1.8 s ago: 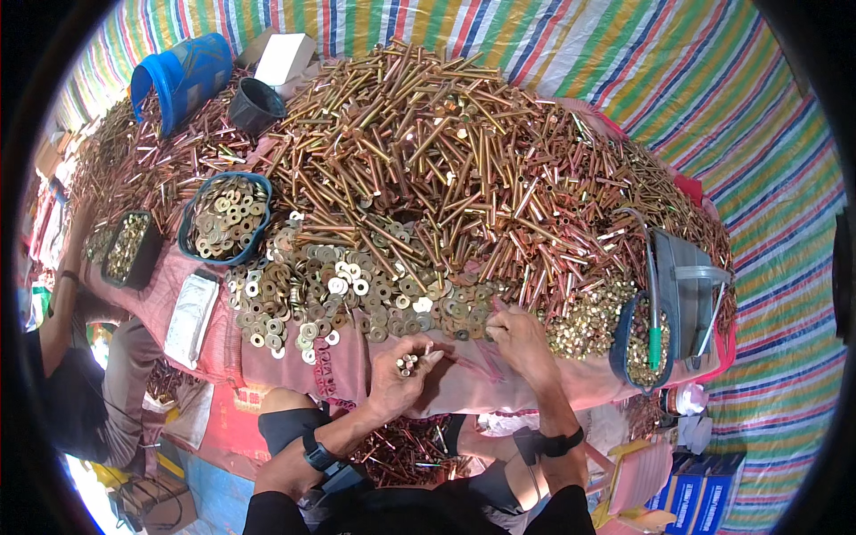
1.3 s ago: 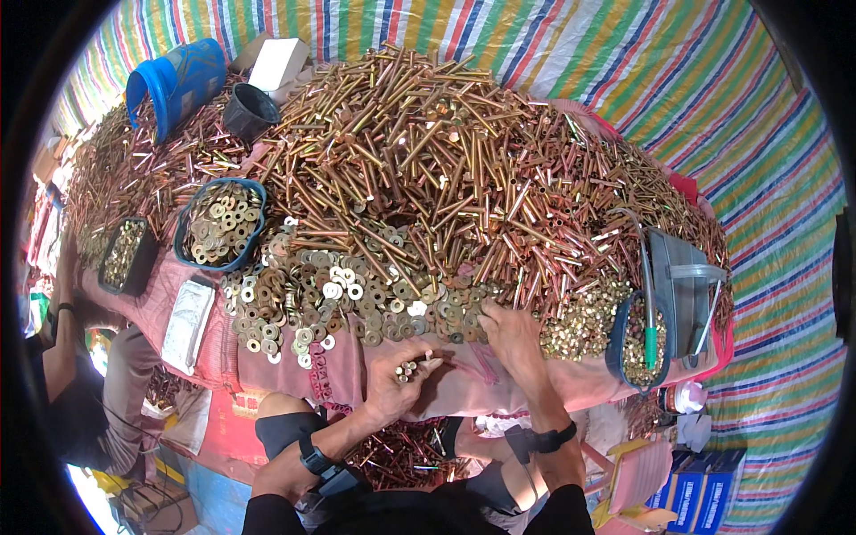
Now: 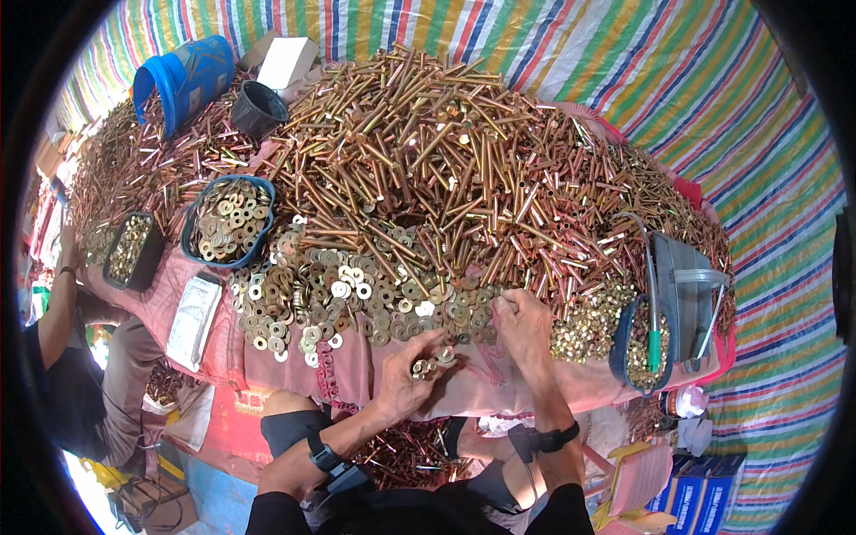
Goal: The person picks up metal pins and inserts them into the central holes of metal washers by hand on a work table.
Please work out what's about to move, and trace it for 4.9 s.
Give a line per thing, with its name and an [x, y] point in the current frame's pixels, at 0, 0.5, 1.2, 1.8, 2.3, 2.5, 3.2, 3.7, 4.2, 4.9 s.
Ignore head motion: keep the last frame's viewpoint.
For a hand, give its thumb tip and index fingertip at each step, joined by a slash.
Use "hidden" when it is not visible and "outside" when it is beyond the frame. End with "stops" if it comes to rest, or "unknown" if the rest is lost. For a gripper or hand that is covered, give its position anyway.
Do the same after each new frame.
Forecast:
copper-colored metal sleeve pin: hidden hidden [518, 274] [472, 336] [464, 345] hidden hidden hidden hidden hidden
left hand: [444, 367]/[444, 337] [442, 375]/[455, 350] [440, 376]/[456, 350] [445, 372]/[455, 349] [445, 370]/[451, 345] stops
right hand: [502, 300]/[506, 292] [503, 283]/[502, 266] [507, 274]/[511, 268] [479, 331]/[485, 328] [463, 346]/[474, 318] [444, 361]/[444, 342] [484, 303]/[486, 292] [471, 320]/[472, 316] [456, 349]/[451, 329] [452, 355]/[449, 335]

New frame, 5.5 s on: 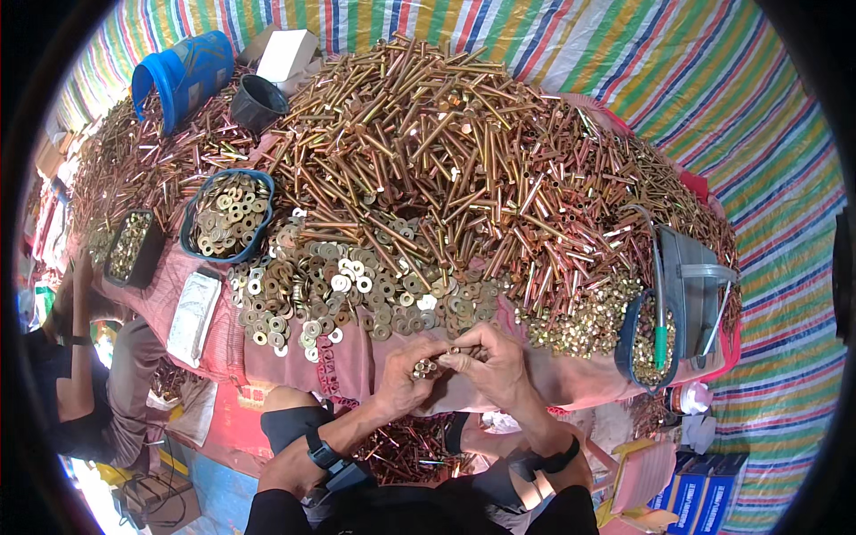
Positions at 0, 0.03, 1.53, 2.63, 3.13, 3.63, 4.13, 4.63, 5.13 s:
copper-colored metal sleeve pin: hidden hidden hidden hidden hidden hidden [515, 285] [464, 333] [441, 350]
left hand: [440, 370]/[449, 346] [440, 370]/[449, 347] [444, 366]/[448, 352] [446, 354]/[456, 323] [442, 357]/[456, 338] [445, 359]/[458, 337] [435, 367]/[454, 335] [443, 361]/[453, 337] [437, 362]/[446, 336]
right hand: [447, 363]/[453, 343] [446, 364]/[452, 344] [441, 363]/[461, 351] [497, 308]/[498, 296] [460, 348]/[459, 354] [506, 308]/[508, 297] [511, 285]/[514, 277] [478, 324]/[485, 313] [483, 317]/[484, 307]

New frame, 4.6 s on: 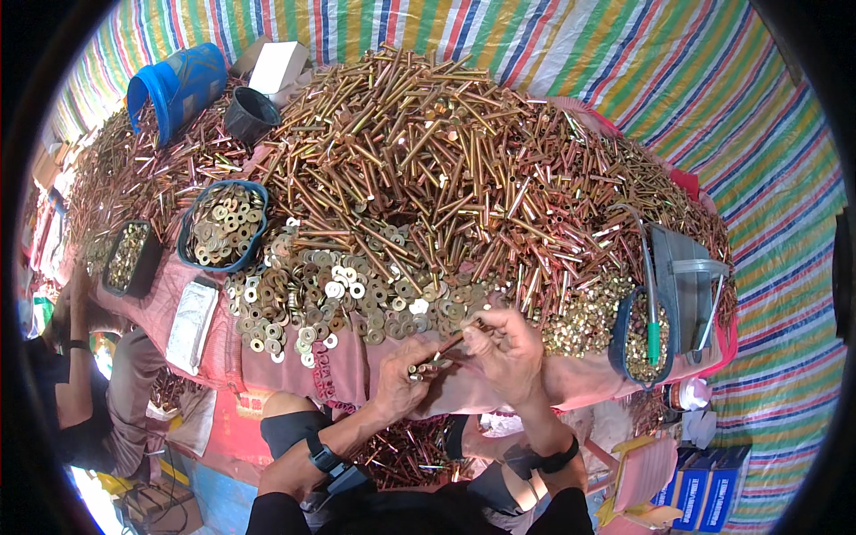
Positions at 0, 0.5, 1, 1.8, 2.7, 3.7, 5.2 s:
copper-colored metal sleeve pin: [455, 340] [434, 357] hidden hidden hidden hidden hidden
right hand: [468, 330]/[475, 319] [474, 323]/[475, 314] [487, 309]/[488, 302] [453, 348]/[448, 330] [434, 370]/[442, 350] [454, 346]/[458, 338] [452, 349]/[446, 346]

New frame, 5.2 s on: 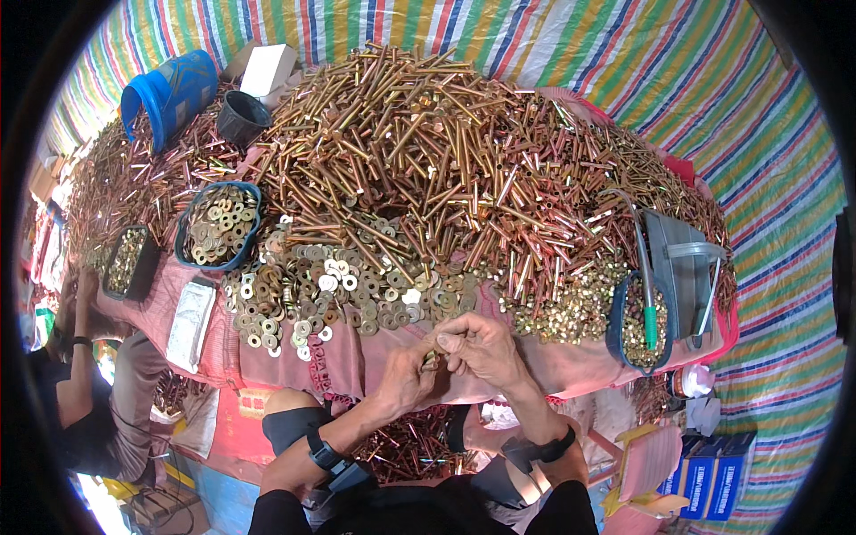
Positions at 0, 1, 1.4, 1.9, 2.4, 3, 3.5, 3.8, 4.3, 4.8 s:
bunch of metal pins: [431, 360] [429, 373] [429, 370] [431, 370] [432, 371] [422, 370] [417, 371] [420, 372] stops
copper-colored metal sleeve pin: hidden hidden hidden [503, 305] [462, 335] hidden hidden hidden hidden hidden
left hand: [428, 363]/[446, 325] [434, 377]/[443, 327] [435, 378]/[451, 333] [436, 373]/[454, 335] [442, 369]/[455, 333] [442, 362]/[447, 349] [438, 356]/[440, 325] [441, 357]/[444, 330] [445, 360]/[450, 334] [430, 376]/[444, 338]
right hand: [445, 338]/[440, 335] [530, 309]/[517, 288] [532, 305]/[519, 291] [516, 301]/[517, 294] [461, 343]/[475, 317] [504, 305]/[508, 298] [504, 311]/[509, 305] [504, 312]/[507, 311] [496, 315]/[500, 309] [458, 350]/[457, 337]

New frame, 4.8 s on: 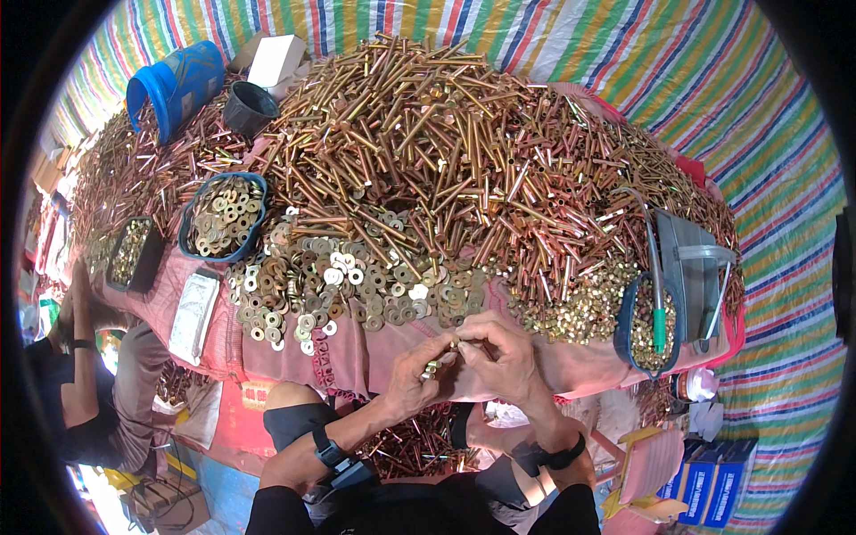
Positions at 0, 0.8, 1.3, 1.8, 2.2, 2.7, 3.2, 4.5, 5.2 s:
bunch of metal pins: [431, 369] [433, 369] [438, 364] [436, 366] [438, 364] [464, 369] [468, 370] [421, 342] [442, 349]
left hand: [436, 373]/[451, 335] [437, 373]/[453, 341] [442, 365]/[457, 338] [442, 365]/[457, 343] [447, 362]/[457, 343] [466, 370]/[473, 346] [470, 371]/[473, 347] [435, 340]/[438, 322] [458, 353]/[467, 324]
right hand: [465, 348]/[464, 335] [453, 356]/[459, 330] [462, 347]/[465, 332] [456, 358]/[466, 338] [464, 354]/[470, 340] [497, 354]/[495, 328] [504, 347]/[500, 328] [490, 332]/[491, 324] [466, 337]/[460, 338]

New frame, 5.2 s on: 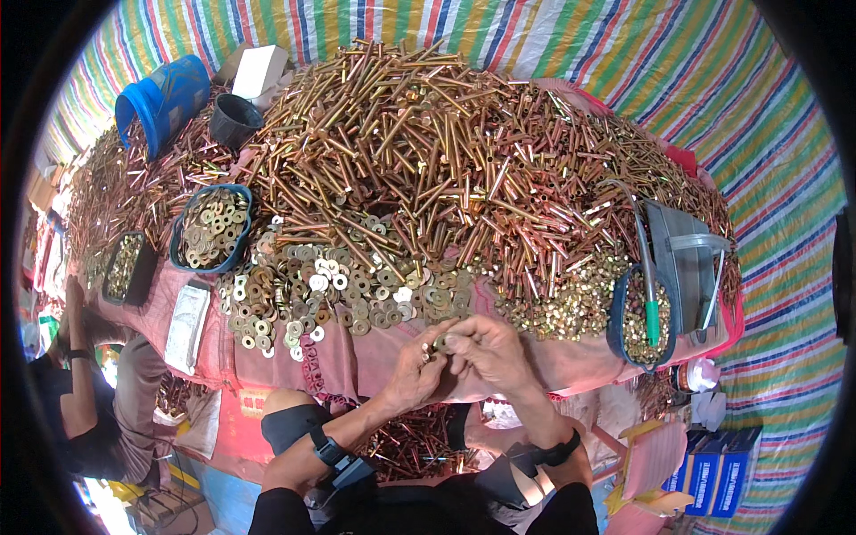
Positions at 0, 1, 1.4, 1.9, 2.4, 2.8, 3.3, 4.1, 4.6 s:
bunch of metal pins: [429, 350] [420, 364] [421, 361] [425, 362] [429, 363] [422, 372] [405, 360] [421, 359] [423, 357]
copper-colored metal sleeve pin: hidden hidden [511, 294] [465, 333] [456, 341] hidden hidden hidden hidden
left hand: [446, 354]/[454, 325] [437, 357]/[440, 332] [439, 352]/[445, 333] [435, 359]/[447, 334] [440, 359]/[456, 336] [438, 362]/[436, 329] [425, 350]/[427, 338] [435, 351]/[440, 331] [425, 358]/[439, 327]
right hand: [451, 338]/[447, 339] [519, 314]/[530, 311] [525, 309]/[520, 303] [472, 333]/[477, 326] [467, 329]/[471, 326] [444, 338]/[447, 311] [481, 325]/[484, 309] [463, 338]/[461, 328] [468, 332]/[452, 315]

